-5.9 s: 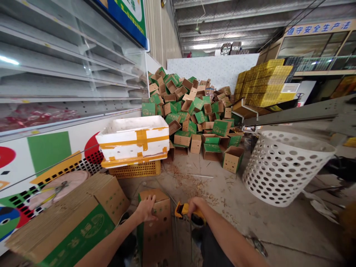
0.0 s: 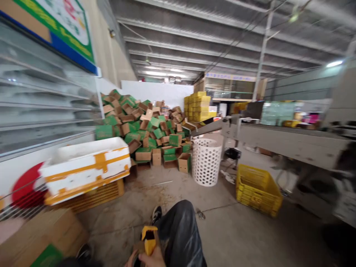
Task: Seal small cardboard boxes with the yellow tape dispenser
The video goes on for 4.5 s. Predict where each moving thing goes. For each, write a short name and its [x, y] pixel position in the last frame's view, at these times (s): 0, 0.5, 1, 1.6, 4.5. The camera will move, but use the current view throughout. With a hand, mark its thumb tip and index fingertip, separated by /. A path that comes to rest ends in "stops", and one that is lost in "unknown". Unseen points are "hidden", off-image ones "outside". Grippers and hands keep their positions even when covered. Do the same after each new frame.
yellow tape dispenser: [149, 240] [79, 242] outside [37, 263] hidden
small green and brown cardboard box: hidden [143, 249] [147, 238] [141, 255] hidden
right hand: [141, 257]/[144, 247] [134, 235]/[133, 237] [144, 259]/[142, 252] [147, 262]/[138, 262] [103, 216]/[103, 225]

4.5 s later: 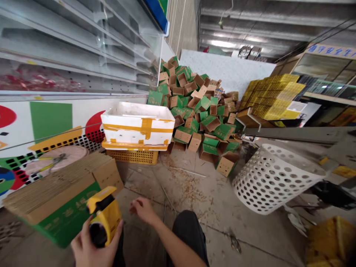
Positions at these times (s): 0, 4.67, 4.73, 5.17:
yellow tape dispenser: hidden [178, 257] [178, 246] [174, 216]
right hand: [132, 201]/[129, 210] outside/[174, 249] [174, 260]/[180, 237] [180, 231]/[172, 222]

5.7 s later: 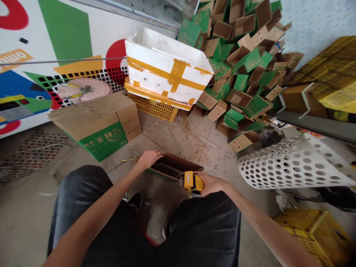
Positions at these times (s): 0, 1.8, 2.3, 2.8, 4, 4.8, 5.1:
yellow tape dispenser: [192, 182] [181, 176] [180, 175] [179, 176] [199, 161] [176, 171] [177, 171]
small green and brown cardboard box: [174, 168] [165, 176] [165, 177] hidden [167, 176] [162, 180] [162, 179]
left hand: [163, 156]/[161, 156] [154, 158]/[153, 156] [153, 158]/[154, 154] unknown
right hand: [203, 193]/[192, 179] [178, 186]/[179, 178] [178, 184]/[179, 177] [178, 185]/[180, 178] [193, 163]/[195, 163] [172, 178]/[176, 176] [178, 169]/[177, 174]

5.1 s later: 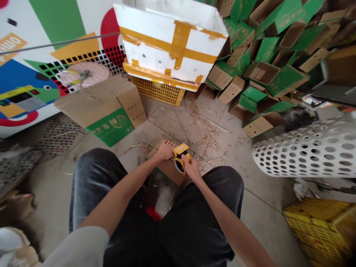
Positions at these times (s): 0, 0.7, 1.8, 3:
yellow tape dispenser: [181, 157] [176, 156] [169, 152] [171, 155]
right hand: [182, 155]/[182, 161] [185, 151]/[181, 158] [175, 145]/[177, 154] [180, 150]/[178, 157]

